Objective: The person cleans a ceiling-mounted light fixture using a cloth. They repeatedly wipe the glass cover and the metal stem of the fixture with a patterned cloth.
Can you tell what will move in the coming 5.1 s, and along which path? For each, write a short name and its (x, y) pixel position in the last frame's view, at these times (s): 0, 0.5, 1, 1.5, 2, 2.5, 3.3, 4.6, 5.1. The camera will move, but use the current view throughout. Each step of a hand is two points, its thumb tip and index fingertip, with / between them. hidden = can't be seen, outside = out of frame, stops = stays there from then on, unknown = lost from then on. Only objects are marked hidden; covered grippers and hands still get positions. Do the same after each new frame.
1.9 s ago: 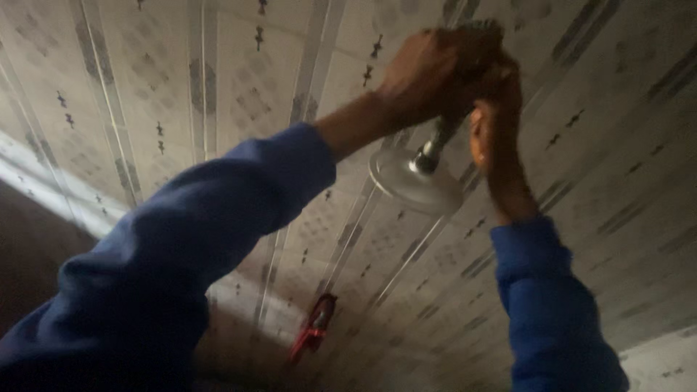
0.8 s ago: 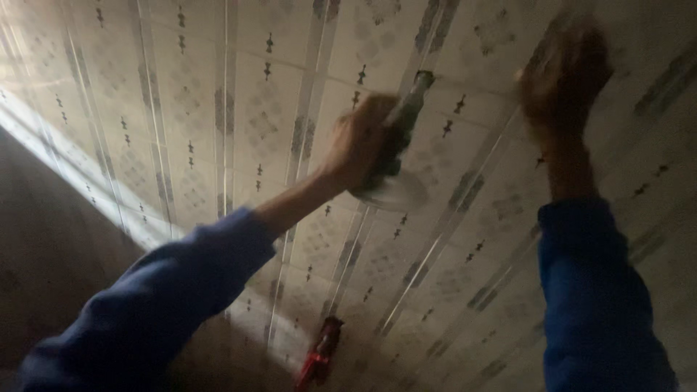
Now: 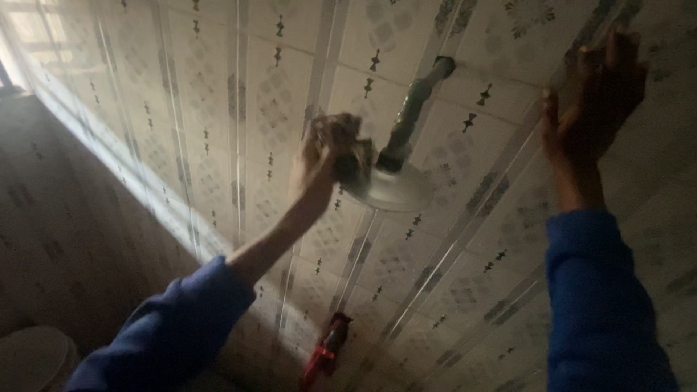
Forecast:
dark patterned cloth: (346, 152) (382, 203) (415, 219) (342, 231) (391, 221) (339, 231) (370, 212) (374, 208) (345, 238)
left hand: (337, 139)/(337, 122) (356, 182)/(364, 165) (333, 181)/(329, 160) (398, 172)/(389, 160) (399, 174)/(389, 162) (397, 175)/(386, 160) (391, 170)/(388, 160) (395, 174)/(392, 164) (404, 179)/(395, 165)
right hand: (543, 96)/(582, 56) (433, 204)/(454, 185) (423, 209)/(423, 191) (359, 191)/(356, 178) (408, 208)/(407, 192) (355, 196)/(344, 201) (406, 176)/(400, 169) (417, 179)/(407, 171) (346, 225)/(348, 217)

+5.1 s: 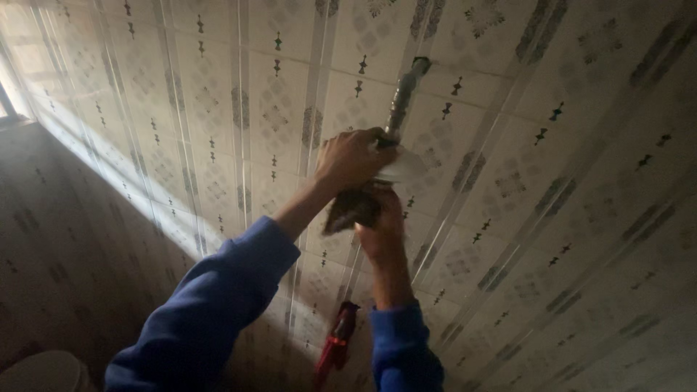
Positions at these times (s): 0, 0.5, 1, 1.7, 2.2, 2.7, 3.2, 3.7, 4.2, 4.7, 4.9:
dark patterned cloth: (351, 210) (398, 189) (347, 200) (411, 173) (403, 155) (450, 100) hidden hidden hidden (417, 108) (393, 99)
left hand: (399, 152)/(389, 142) (392, 152)/(386, 144) (393, 153)/(392, 143) (376, 134)/(384, 135) (373, 136)/(370, 113) (412, 62)/(406, 29) (474, 41)/(461, 29) (468, 35)/(455, 25) (437, 59)/(461, 27) (446, 17)/(450, 26) (486, 39)/(486, 56)
right hand: (351, 198)/(352, 191) (423, 158)/(416, 150) (366, 180)/(355, 179) (426, 164)/(420, 149) (393, 137)/(389, 124) (442, 84)/(459, 69) (429, 32)/(434, 24) (421, 25)/(422, 22) (411, 34)/(408, 37) (424, 75)/(417, 61) (397, 127)/(391, 107)

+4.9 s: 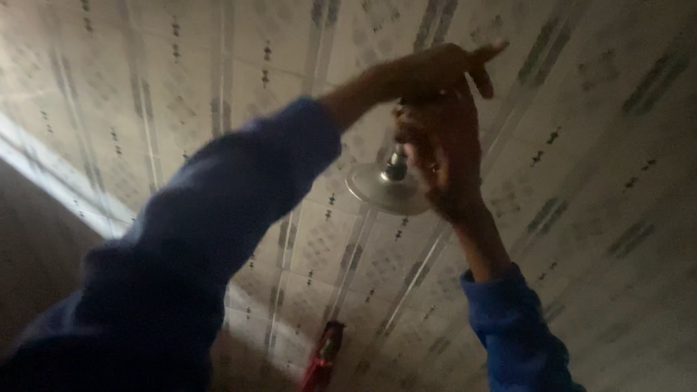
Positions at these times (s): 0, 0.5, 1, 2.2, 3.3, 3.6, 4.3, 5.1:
dark patterned cloth: (407, 118) (417, 180) (377, 155) (365, 199) (394, 162) (368, 171) (481, 135) (406, 127)
left hand: (484, 65)/(479, 81) (490, 111)/(503, 102) (498, 116)/(455, 137) (494, 129)/(452, 142) (493, 121)/(451, 145) (493, 126)/(448, 144) (494, 91)/(488, 73) (454, 119)/(448, 111)
right hand: (411, 145)/(406, 125) (424, 187)/(424, 164) (382, 155)/(377, 137) (365, 233)/(360, 223) (388, 187)/(397, 176) (362, 203)/(365, 171) (479, 136)/(503, 118) (412, 83)/(406, 76)

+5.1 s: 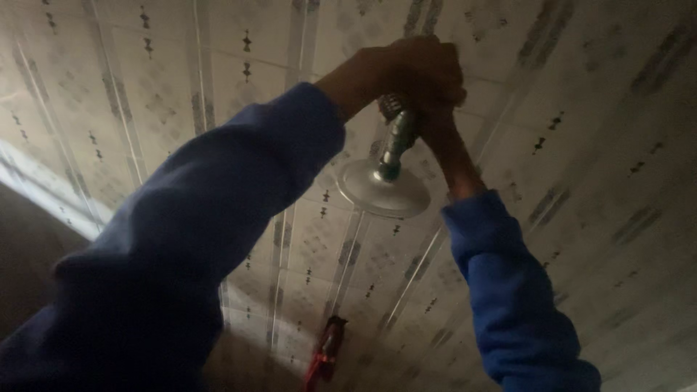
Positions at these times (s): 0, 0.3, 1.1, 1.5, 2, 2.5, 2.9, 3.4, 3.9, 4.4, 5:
dark patterned cloth: (399, 111) (397, 107) (402, 112) (404, 113) (393, 124) (400, 124) (380, 104) (352, 76) (368, 81) (420, 133) (369, 137)
left hand: (451, 102)/(443, 93) (453, 96)/(441, 91) (441, 104)/(454, 99) (491, 44)/(458, 46) (463, 67)/(446, 42) (464, 42)/(444, 37) (462, 49)/(447, 30) (476, 58)/(449, 47) (477, 63)/(447, 52) (480, 78)/(437, 86) (471, 87)/(427, 90)
right hand: (403, 63)/(397, 56) (413, 68)/(408, 62) (416, 72)/(415, 66) (411, 76)/(408, 72) (400, 65)/(394, 60) (424, 79)/(406, 66) (401, 71)/(425, 46) (399, 87)/(411, 81) (404, 101)/(411, 113) (421, 123)/(426, 99) (377, 132)/(368, 117)

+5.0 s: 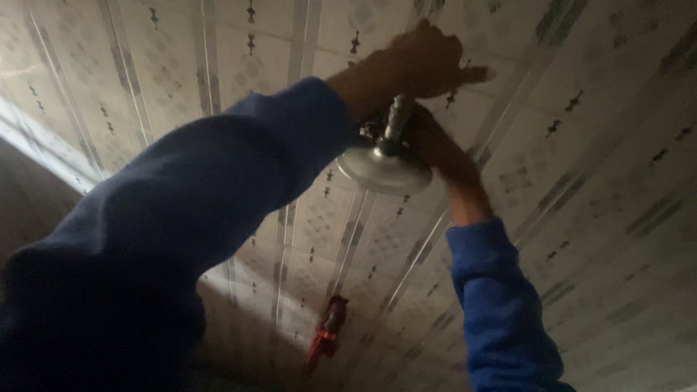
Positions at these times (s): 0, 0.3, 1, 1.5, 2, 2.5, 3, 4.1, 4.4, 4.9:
dark patterned cloth: (377, 126) (416, 152) (342, 183) (431, 160) (393, 133) (425, 169) (342, 166) (415, 135) (423, 164) (340, 176)
left hand: (489, 76)/(442, 78) (492, 79)/(444, 77) (495, 84)/(455, 73) (498, 82)/(452, 78) (504, 77)/(459, 74) (497, 87)/(461, 72) (496, 88)/(449, 90) (494, 86)/(442, 90) (499, 84)/(442, 90) (493, 94)/(443, 83)
right hand: (384, 121)/(377, 105) (434, 164)/(433, 140) (333, 204)/(332, 172) (440, 169)/(446, 153) (400, 126)/(401, 97) (435, 176)/(430, 160) (351, 163)/(353, 165) (421, 129)/(410, 114) (432, 177)/(421, 158) (340, 187)/(334, 174)

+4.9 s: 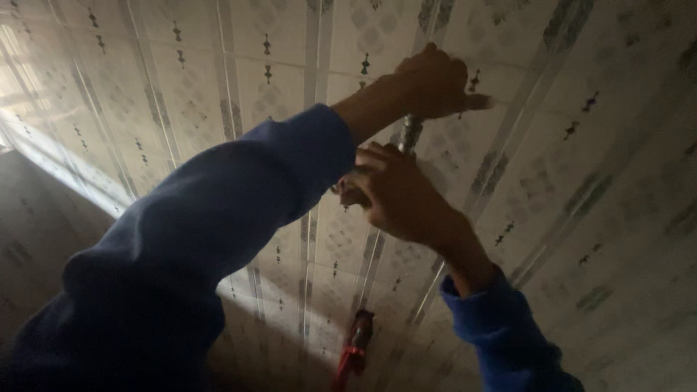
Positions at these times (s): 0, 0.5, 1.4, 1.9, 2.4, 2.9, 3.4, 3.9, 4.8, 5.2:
dark patterned cloth: (351, 189) (453, 163) hidden hidden (441, 107) (446, 84) (444, 81) (449, 69) (438, 94) (428, 96)
left hand: (493, 104)/(446, 98) (500, 41)/(497, 5) (498, 33)/(479, 29) (491, 38)/(508, 9) (483, 54)/(480, 15) (444, 53)/(467, 48) (421, 61)/(438, 61) (430, 51)/(424, 34) (455, 86)/(441, 77) (440, 97)/(432, 82)
right hand: (351, 200)/(345, 188) (466, 165)/(458, 149) (424, 82)/(424, 65) (421, 69)/(421, 34) (432, 87)/(431, 46) (504, 58)/(518, 27) (485, 63)/(518, 20) (485, 69)/(512, 29) (487, 63)/(514, 24) (487, 74)/(513, 38)

